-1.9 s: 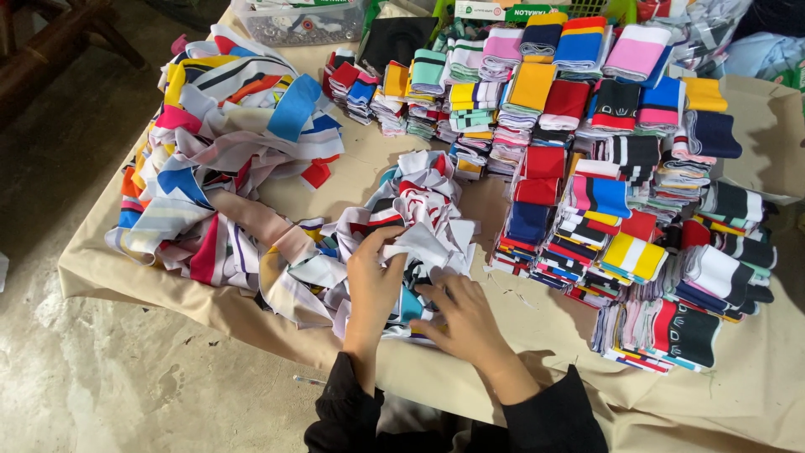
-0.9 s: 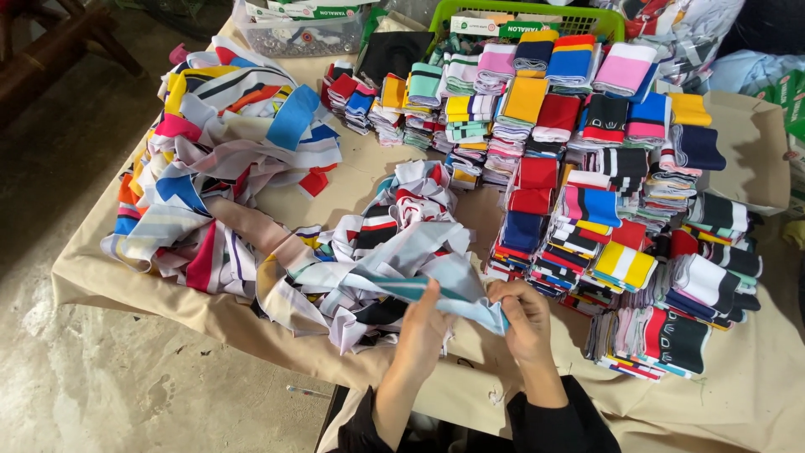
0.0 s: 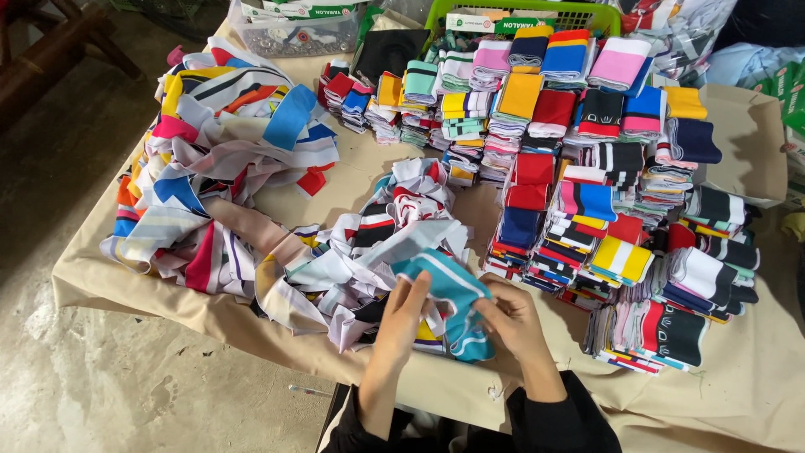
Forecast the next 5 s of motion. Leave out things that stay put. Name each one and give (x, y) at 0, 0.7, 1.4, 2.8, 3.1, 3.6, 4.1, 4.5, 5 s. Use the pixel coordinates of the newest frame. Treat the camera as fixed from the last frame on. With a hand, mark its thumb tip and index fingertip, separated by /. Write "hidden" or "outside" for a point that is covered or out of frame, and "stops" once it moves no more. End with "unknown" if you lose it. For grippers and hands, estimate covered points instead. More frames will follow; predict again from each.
teal fabric strip with white stripe: (453, 297) (437, 308) (460, 312) (466, 315) (457, 307) (445, 286) (441, 288) (454, 299) (461, 297)
left hand: (420, 275)/(435, 295) (410, 246)/(428, 229) (470, 276)/(484, 263) (465, 291)/(480, 282) (452, 275)/(462, 297) (424, 242)/(437, 227) (426, 245)/(435, 224) (449, 261)/(466, 252) (456, 261)/(473, 270)
right hand: (476, 300)/(471, 309) (470, 338)/(465, 347) (470, 290)/(481, 273) (468, 275)/(471, 273) (475, 283)/(486, 261) (458, 294)/(462, 277) (457, 300)/(459, 301) (471, 291)/(473, 270) (463, 292)/(456, 296)

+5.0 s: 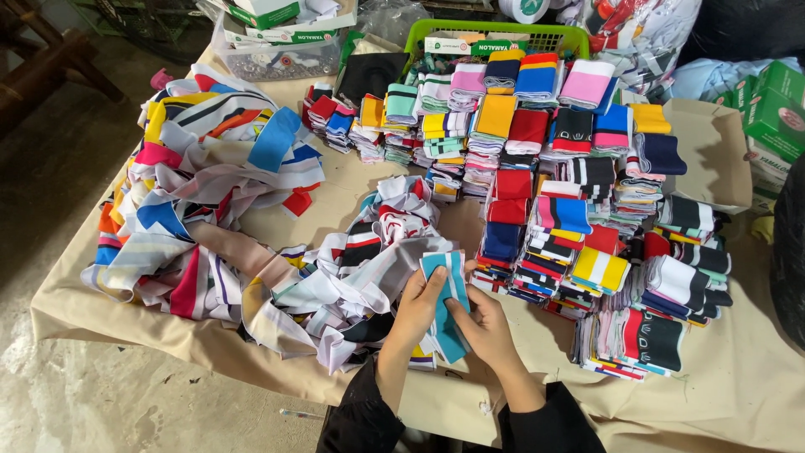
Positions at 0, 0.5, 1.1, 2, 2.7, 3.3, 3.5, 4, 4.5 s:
teal fabric strip with white stripe: (448, 302) (450, 310) (450, 309) (457, 316) (455, 312) (455, 313) stops
left hand: (440, 266)/(458, 275) (452, 265)/(462, 280) (453, 276)/(447, 271) (443, 285)/(454, 285) (441, 279)/(450, 286) (447, 288)/(454, 287) (449, 291)/(459, 289) (442, 281)/(456, 280) (451, 295)/(457, 291)
right hand: (450, 298)/(443, 301) (456, 288)/(448, 288) (460, 287)/(451, 286) (472, 287)/(458, 303) (480, 291)/(459, 292) (461, 295)/(460, 285) (462, 298)/(461, 289) (479, 294)/(463, 293) (475, 298)/(456, 291)

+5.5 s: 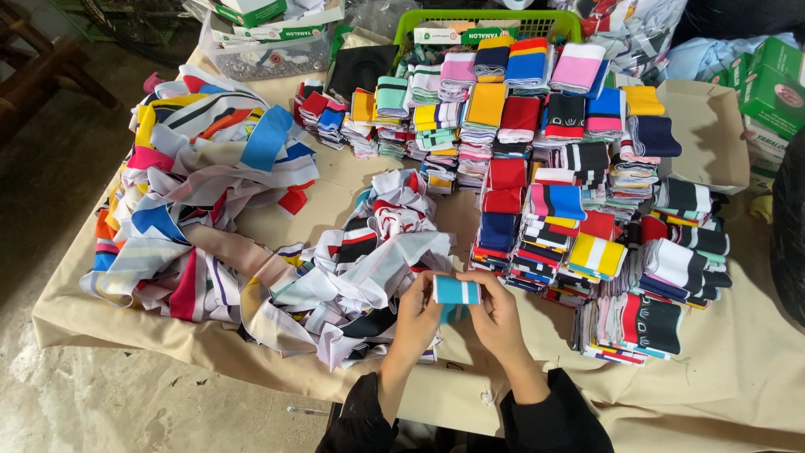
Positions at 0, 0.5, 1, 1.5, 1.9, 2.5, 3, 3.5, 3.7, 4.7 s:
teal fabric strip with white stripe: (455, 294) (454, 297) (447, 290) (452, 291) (451, 293) (445, 287) (441, 281) (474, 299) (588, 331) (660, 321)
left hand: (441, 282)/(453, 281) (445, 283)/(453, 286) (435, 283)/(444, 283) (452, 289)/(446, 270) (424, 273)/(444, 266) (436, 280)/(437, 260) (441, 281)/(441, 271) (461, 297)/(461, 274) (450, 293)/(454, 275) (450, 292)/(455, 278)
right hand: (472, 290)/(458, 277) (476, 284)/(453, 280) (459, 305)/(466, 256) (465, 290)/(454, 280) (474, 287)/(457, 290) (462, 290)/(458, 268) (458, 287)/(458, 276) (487, 306)/(482, 297) (613, 339)/(604, 334) (693, 325)/(703, 312)

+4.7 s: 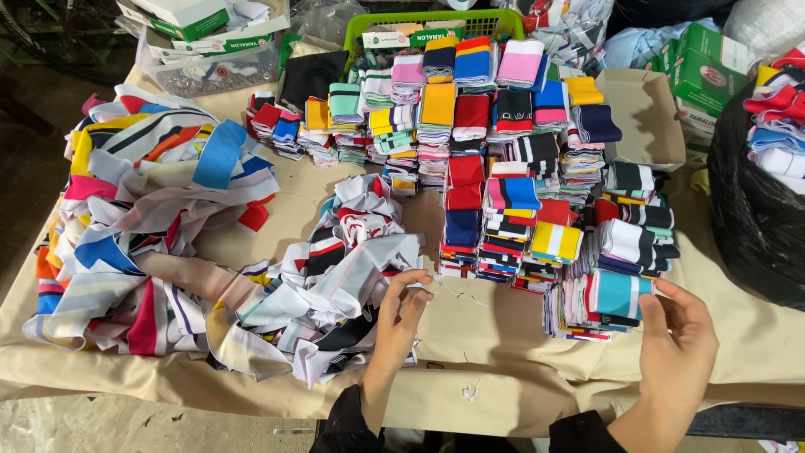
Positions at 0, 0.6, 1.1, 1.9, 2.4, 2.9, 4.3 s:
teal fabric strip with white stripe: (619, 296) (631, 240) (634, 237) (637, 244) stops
teal fabric strip with white stripes: (328, 206) (328, 206) (328, 206) (328, 206) (328, 206) (341, 222) (410, 314)
pale grey fabric strip: (367, 262) (367, 262) (367, 262) (400, 266) (389, 288) (389, 288) hidden
left hand: (421, 291)/(425, 277) (421, 290)/(425, 276) (422, 289)/(425, 275) (409, 296)/(392, 259) (360, 237)/(334, 221) (344, 221)/(341, 222) (371, 273)/(383, 256)
right hand: (648, 296)/(656, 283) (657, 238)/(665, 229) (658, 236)/(666, 230) (436, 307)/(423, 299) (420, 309)/(410, 290) (420, 308)/(410, 293) (455, 301)/(434, 310)

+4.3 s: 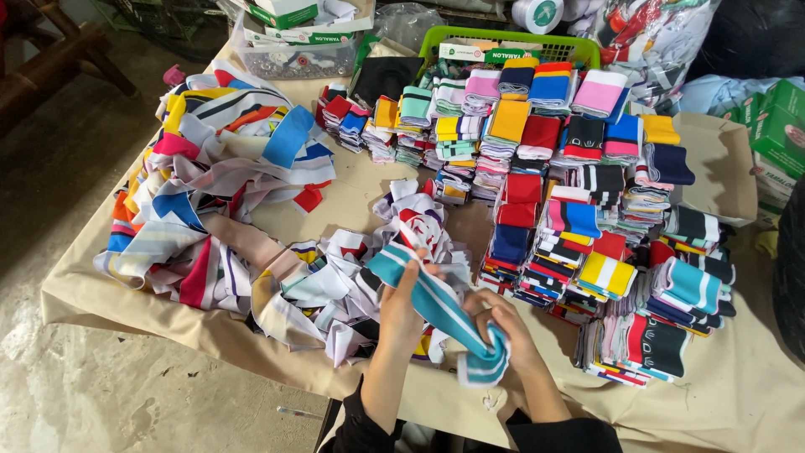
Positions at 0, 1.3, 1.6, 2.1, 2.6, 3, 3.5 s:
teal fabric strip with white stripes: (443, 311) (451, 278) (437, 280) (437, 275) (472, 304) (476, 320) (478, 324)
left hand: (413, 264)/(426, 250) (414, 225)/(431, 215) (413, 234)/(420, 229) (410, 230)/(410, 234) (488, 303)/(482, 284) (445, 256)/(449, 290) (483, 275)/(494, 295)
right hand: (489, 307)/(466, 313) (510, 327)/(504, 317) (472, 332)/(472, 338) (462, 328)/(474, 330) (487, 302)/(491, 278) (494, 309)/(488, 313) (488, 313)/(483, 311)

